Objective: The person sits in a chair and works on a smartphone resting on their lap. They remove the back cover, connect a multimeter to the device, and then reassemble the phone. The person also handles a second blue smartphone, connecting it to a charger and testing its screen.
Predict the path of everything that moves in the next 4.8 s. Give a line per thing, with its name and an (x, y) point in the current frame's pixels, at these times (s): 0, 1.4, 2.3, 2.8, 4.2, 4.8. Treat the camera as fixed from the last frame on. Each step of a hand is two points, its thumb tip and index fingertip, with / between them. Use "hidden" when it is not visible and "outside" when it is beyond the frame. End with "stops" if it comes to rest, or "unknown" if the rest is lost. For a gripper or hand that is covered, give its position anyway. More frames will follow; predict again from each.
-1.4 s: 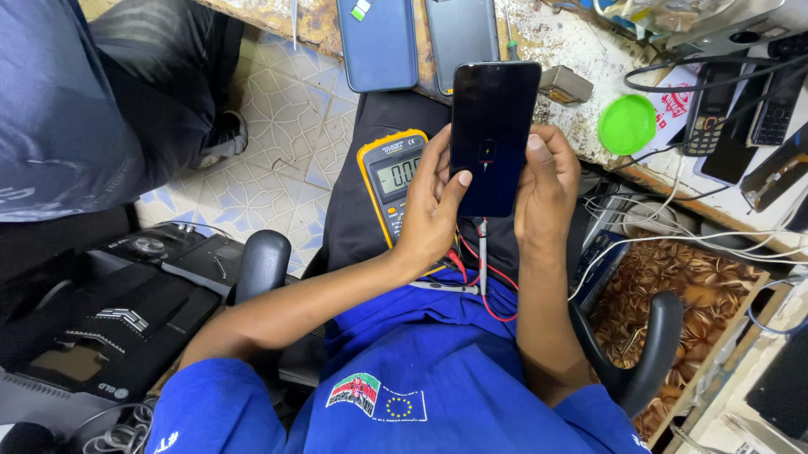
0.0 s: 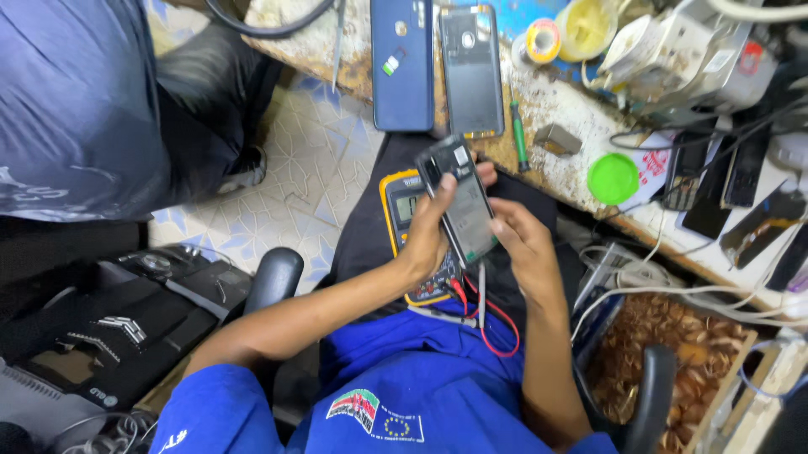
black smartphone with exposed back: (457, 201) (524, 290) (509, 312) stops
dark phone back cover: (471, 71) (471, 71) (476, 79) (483, 95) (455, 217) (451, 196)
left hand: (450, 179)/(475, 159) (489, 235)/(496, 220) (436, 149)/(435, 127) (435, 144)/(435, 124) (404, 143)/(464, 124) (409, 159)/(472, 140)
right hand: (495, 219)/(488, 198) (533, 255)/(534, 243) (452, 143)/(459, 140) (471, 155)/(472, 153) (499, 257)/(482, 242) (439, 206)/(438, 202)

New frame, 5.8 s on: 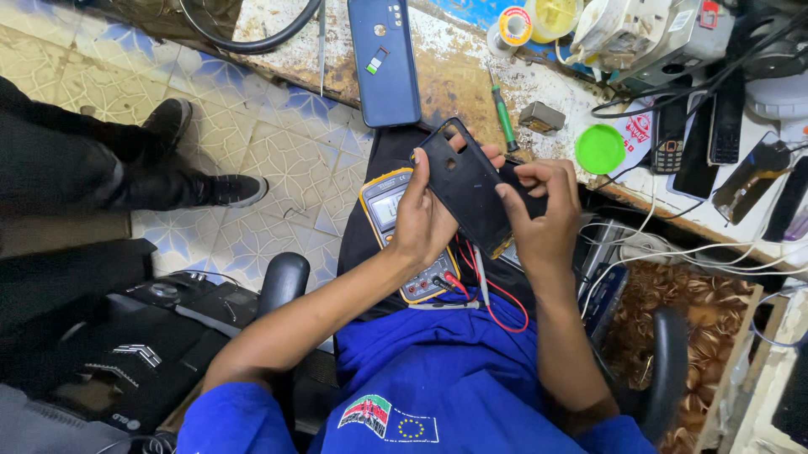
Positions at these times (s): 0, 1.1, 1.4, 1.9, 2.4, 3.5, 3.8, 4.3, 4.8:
dark phone back cover: (468, 187) (478, 201) (478, 202) (481, 204) (480, 206) stops
left hand: (416, 153)/(470, 133) (428, 164)/(484, 144) (431, 166)/(485, 146) (441, 174)/(490, 150) (438, 173)/(490, 152) (434, 168)/(490, 149) (431, 167)/(489, 148) (436, 173)/(494, 152) (440, 175)/(495, 152)
right hand: (500, 180)/(519, 169) (497, 186)/(510, 179) (499, 189)/(506, 183) (502, 186)/(509, 185) (501, 190)/(509, 183) (508, 190)/(507, 182) (523, 188)/(511, 180) (515, 187)/(512, 180) (504, 190)/(512, 185)

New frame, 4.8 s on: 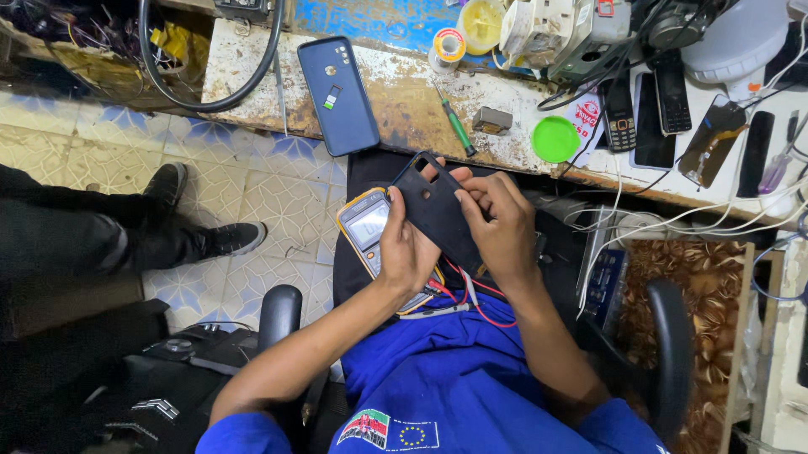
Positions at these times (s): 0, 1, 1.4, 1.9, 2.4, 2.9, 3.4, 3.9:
dark phone back cover: (442, 213) (423, 203) (422, 203) (423, 203) (428, 207) stops
right hand: (458, 191)/(464, 185) (442, 229)/(450, 245) (439, 229)/(449, 247) (436, 229)/(447, 248) (467, 192)/(475, 184) (457, 192)/(465, 188) stops

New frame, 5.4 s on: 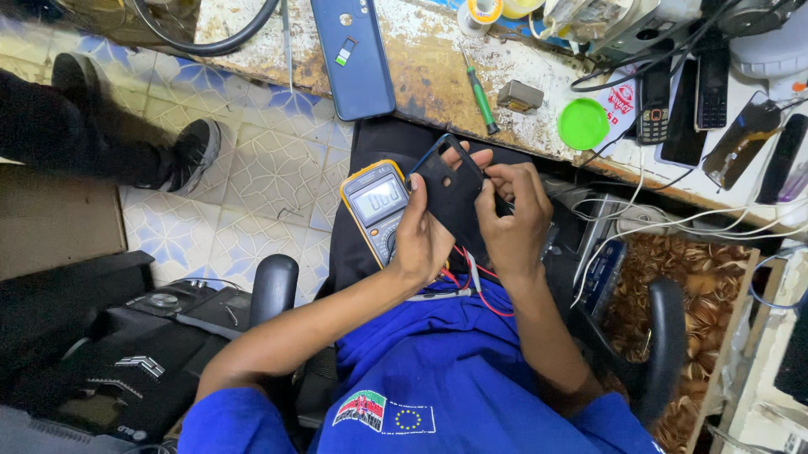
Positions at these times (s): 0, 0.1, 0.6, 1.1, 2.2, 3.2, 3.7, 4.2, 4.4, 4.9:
black smartphone with exposed back: (535, 240) (535, 240) (535, 240) (535, 240) (542, 244) (541, 256) (528, 252) (536, 256) (533, 255) outside
dark phone back cover: (457, 197) (457, 195) (443, 111) (427, 62) (439, 73) stops
left hand: (416, 176)/(466, 146) (417, 177)/(463, 144) (405, 155)/(427, 126) (395, 132)/(423, 111) (428, 163)/(428, 135) (523, 242)/(521, 224) (492, 211)/(484, 199) (500, 210)/(492, 196) (497, 211)/(489, 199) (503, 217)/(512, 192)
right hand: (489, 181)/(490, 173) (490, 179)/(491, 174) (475, 94)/(478, 92) (459, 51)/(464, 47) (528, 240)/(544, 235) (505, 238)/(488, 264) (520, 243)/(496, 232) (527, 244)/(486, 238) (526, 237)/(481, 236) outside/(805, 263)

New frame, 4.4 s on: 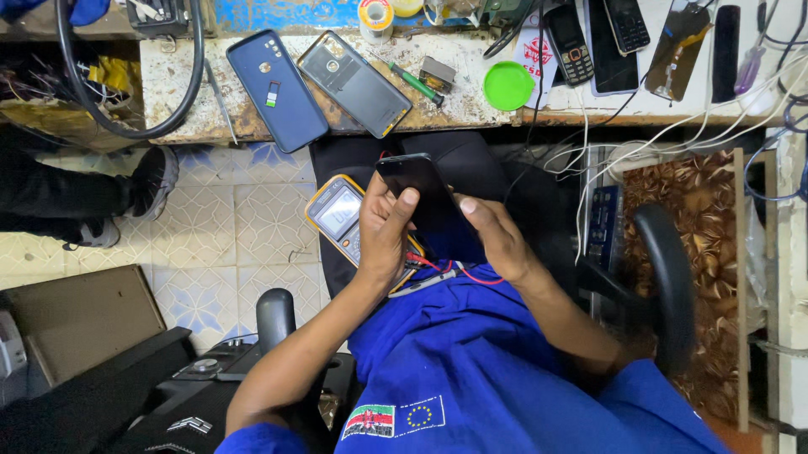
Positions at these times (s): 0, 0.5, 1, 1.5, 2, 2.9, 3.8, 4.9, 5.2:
black smartphone with exposed back: (432, 209) (728, 153) outside (671, 159) (701, 177) (694, 182) (675, 166) outside outside
left hand: (416, 185)/(409, 176) (419, 188)/(427, 164) (517, 239)/(518, 202) (618, 273)/(619, 153) (605, 278)/(619, 162) (598, 278)/(616, 166) (598, 260)/(591, 146) (453, 222)/(452, 221) (444, 219)/(438, 221)
right hand: (452, 200)/(417, 212) (722, 220)/(706, 140) (806, 253)/(791, 156) (705, 210)/(688, 132) (715, 226)/(745, 143) (713, 230)/(738, 150) (670, 232)/(684, 119) (783, 238)/outside (705, 217)/outside

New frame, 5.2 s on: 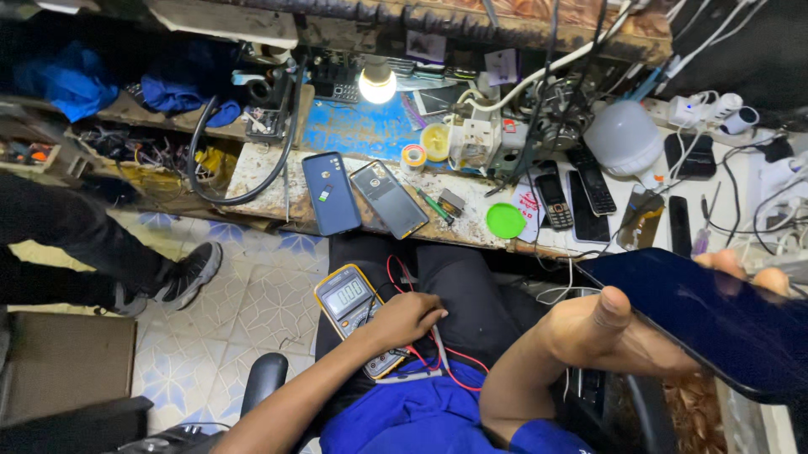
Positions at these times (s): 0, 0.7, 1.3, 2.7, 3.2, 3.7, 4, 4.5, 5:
black smartphone with exposed back: (707, 318) (664, 306) (642, 304) (527, 202) (515, 199) (504, 199) (502, 199) (496, 197) (471, 197)
left hand: (444, 311)/(438, 314) (443, 314)/(437, 315) (441, 315)/(436, 315) (442, 316)/(437, 314) (448, 331)/(440, 330) (452, 335)/(448, 334) (450, 331)/(446, 331) (450, 307)/(455, 298) (379, 253)/(388, 236)
right hand: (618, 293)/(763, 300) (575, 295)/(749, 329) (567, 290)/(705, 305) (571, 208)/(494, 180) (557, 196)/(481, 182) (544, 195)/(472, 182) (542, 197)/(473, 180) (532, 193)/(470, 179) (503, 188)/(445, 179)

